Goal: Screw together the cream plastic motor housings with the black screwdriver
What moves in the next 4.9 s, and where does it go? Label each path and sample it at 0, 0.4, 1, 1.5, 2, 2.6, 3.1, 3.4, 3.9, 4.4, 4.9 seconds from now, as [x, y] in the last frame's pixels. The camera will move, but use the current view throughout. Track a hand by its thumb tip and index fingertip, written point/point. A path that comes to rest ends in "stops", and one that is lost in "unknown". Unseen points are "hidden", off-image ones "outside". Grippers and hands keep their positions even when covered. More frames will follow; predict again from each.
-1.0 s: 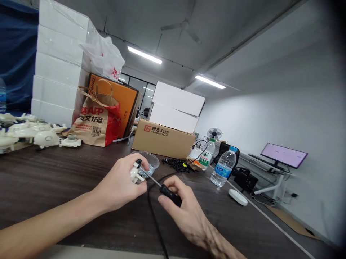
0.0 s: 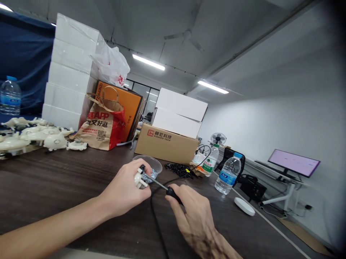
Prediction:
black screwdriver: [169, 191] [169, 199] [173, 196] [172, 201] [175, 198] [174, 196] [170, 198] [174, 192] [175, 196] [171, 200] [171, 200]
cream plastic motor housing: [141, 179] [141, 185] [142, 184] [142, 183] [142, 183] [141, 182] [136, 170] [136, 168] [145, 187] [148, 206] [143, 221]
left hand: [145, 186]/[148, 177] [143, 191]/[147, 184] [147, 191]/[148, 182] [143, 189]/[146, 181] [145, 193]/[149, 182] [147, 192]/[150, 181] [141, 172]/[141, 168] [141, 176]/[136, 163] [153, 197]/[153, 179] [160, 193]/[154, 194] [163, 197]/[147, 201]
right hand: [169, 196]/[167, 193] [168, 202]/[169, 214] [174, 203]/[171, 199] [167, 198]/[166, 215] [174, 204]/[169, 201] [173, 203]/[170, 200] [169, 189]/[166, 213] [173, 190]/[178, 199] [173, 193]/[177, 194] [159, 221]/[160, 206] [154, 238]/[154, 221]

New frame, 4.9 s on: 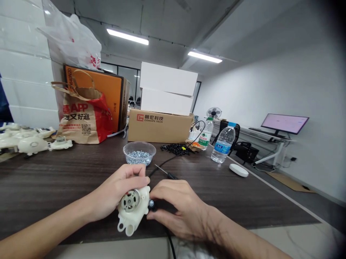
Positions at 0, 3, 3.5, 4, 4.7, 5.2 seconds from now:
cream plastic motor housing: hidden hidden hidden [100, 149] [144, 182] [142, 189]
small black plastic fitting: hidden hidden hidden hidden [162, 169] [158, 177]
right hand: [147, 220]/[145, 204] [163, 153]/[163, 148] [164, 150]/[165, 146] [164, 148]/[164, 150] [159, 174]/[161, 167] [156, 181]/[157, 176]

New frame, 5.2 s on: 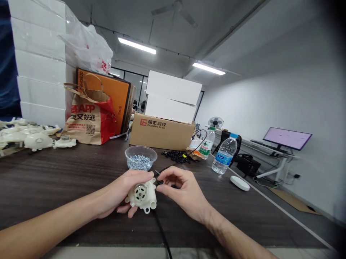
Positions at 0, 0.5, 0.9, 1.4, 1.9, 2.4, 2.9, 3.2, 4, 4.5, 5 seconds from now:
cream plastic motor housing: [142, 194] [140, 197] [138, 206] [135, 209] [134, 209] [136, 210] [136, 213] [137, 212] [138, 211] [138, 211] [142, 196]
small black plastic fitting: [159, 183] [156, 184] [155, 189] [152, 191] hidden hidden hidden hidden hidden [155, 194] [150, 179]
small silver screw: hidden hidden hidden hidden hidden hidden hidden hidden hidden [142, 153] [168, 177]
left hand: [155, 173]/[152, 192] [153, 176]/[151, 194] [154, 188]/[149, 203] [149, 193]/[147, 201] [146, 195]/[141, 202] [149, 199]/[142, 205] [150, 199]/[143, 207] [149, 198]/[145, 206] [149, 197]/[146, 205] [150, 197]/[147, 204] [151, 182]/[148, 189]
right hand: [156, 187]/[158, 182] [158, 186]/[159, 184] [160, 190]/[154, 197] [154, 193]/[152, 196] [154, 165]/[153, 167] [133, 161]/[134, 159] [131, 163]/[132, 160] [131, 163]/[132, 160] [134, 151]/[135, 149] [139, 149]/[142, 149] [165, 167]/[171, 170]

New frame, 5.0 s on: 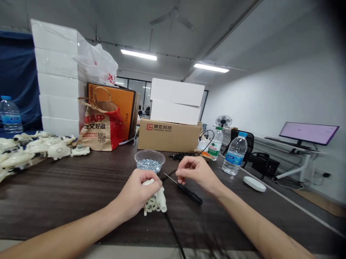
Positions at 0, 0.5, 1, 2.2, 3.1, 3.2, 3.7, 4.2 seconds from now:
cream plastic motor housing: [154, 199] [153, 198] [155, 201] [154, 203] [152, 210] [151, 211] [153, 209] [147, 192]
small black plastic fitting: [161, 183] [162, 181] [164, 184] [167, 192] [166, 198] [167, 199] [168, 199] [158, 183]
small silver screw: [177, 180] [169, 190] [166, 195] [166, 200] [166, 206] [166, 207] [169, 208] [159, 190]
left hand: [162, 185]/[159, 192] [162, 184]/[158, 194] [164, 188]/[161, 197] [160, 197]/[159, 204] [160, 205]/[157, 212] [160, 206]/[157, 213] [161, 206]/[160, 211] [153, 189]/[149, 193]
right hand: [174, 170]/[180, 173] [169, 191]/[169, 188] [165, 193]/[167, 196] [164, 204]/[163, 188] [163, 212]/[160, 200] [162, 213]/[160, 201] [165, 217]/[161, 197] [182, 179]/[190, 182]

